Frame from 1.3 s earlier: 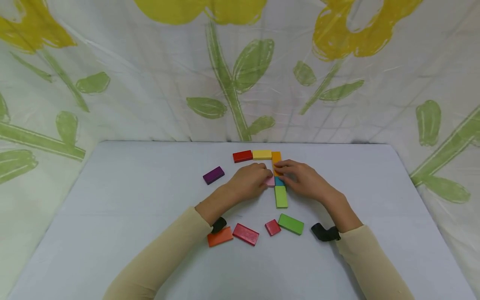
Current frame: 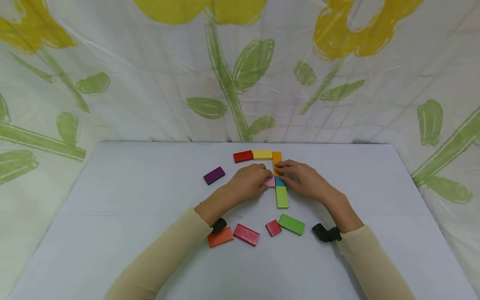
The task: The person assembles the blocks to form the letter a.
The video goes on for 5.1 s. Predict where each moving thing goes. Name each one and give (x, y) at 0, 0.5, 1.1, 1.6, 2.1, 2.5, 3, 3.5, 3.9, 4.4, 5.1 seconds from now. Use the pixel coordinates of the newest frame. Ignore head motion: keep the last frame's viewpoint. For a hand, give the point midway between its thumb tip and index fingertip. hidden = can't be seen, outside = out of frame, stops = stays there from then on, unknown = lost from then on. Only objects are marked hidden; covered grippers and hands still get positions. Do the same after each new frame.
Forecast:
purple block: (214, 175) (214, 175) (214, 175) (214, 175) (216, 175) (218, 175) (216, 174) (218, 174) (217, 174) (219, 175) (237, 181)
left hand: (268, 183) (268, 183) (261, 181) (243, 178) (228, 175) (220, 176) (216, 175) (219, 177) (218, 177) (221, 177) (238, 182)

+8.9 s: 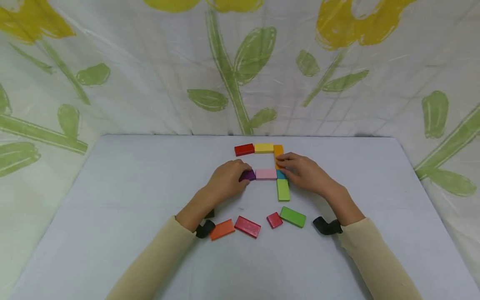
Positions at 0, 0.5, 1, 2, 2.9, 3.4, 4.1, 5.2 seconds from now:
dark brown block: (211, 213) (211, 213) (211, 213) (211, 213) (212, 205) (227, 197) (231, 194) (232, 196)
left hand: (248, 177) (248, 176) (232, 172) (207, 199) (209, 206) (224, 198) (228, 195) (230, 197)

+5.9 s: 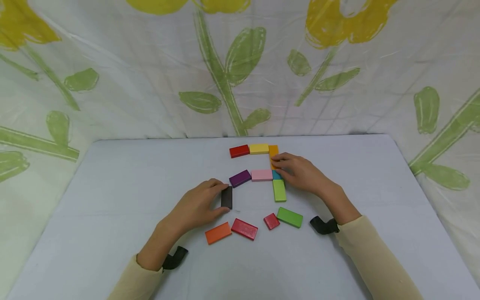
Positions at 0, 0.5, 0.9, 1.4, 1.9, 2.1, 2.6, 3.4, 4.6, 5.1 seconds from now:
left hand: (224, 199) (224, 198) (225, 198) (225, 198) (226, 197) (225, 198) (232, 212) (224, 230) (244, 232) (241, 231)

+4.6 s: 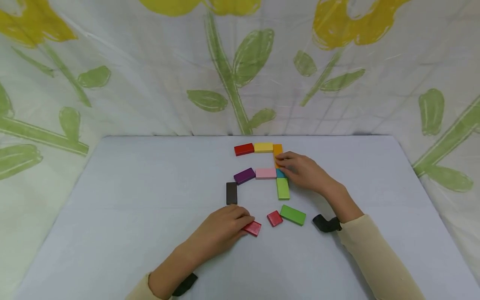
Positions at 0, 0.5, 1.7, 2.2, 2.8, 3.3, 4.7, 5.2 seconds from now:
long crimson block: (251, 227) (250, 226) (245, 216) stops
left hand: (248, 229) (245, 227) (238, 216) (239, 214) (239, 214) (239, 214) (240, 213) (238, 210)

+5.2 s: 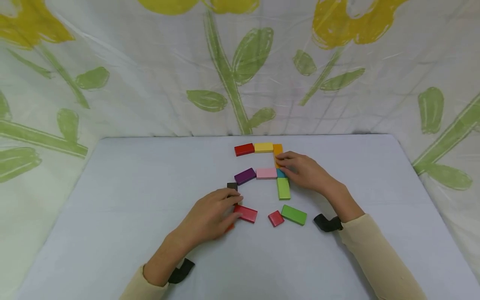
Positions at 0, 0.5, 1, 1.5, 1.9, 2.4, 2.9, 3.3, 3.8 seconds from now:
left hand: (239, 210) (243, 219) (235, 210) (233, 201) stops

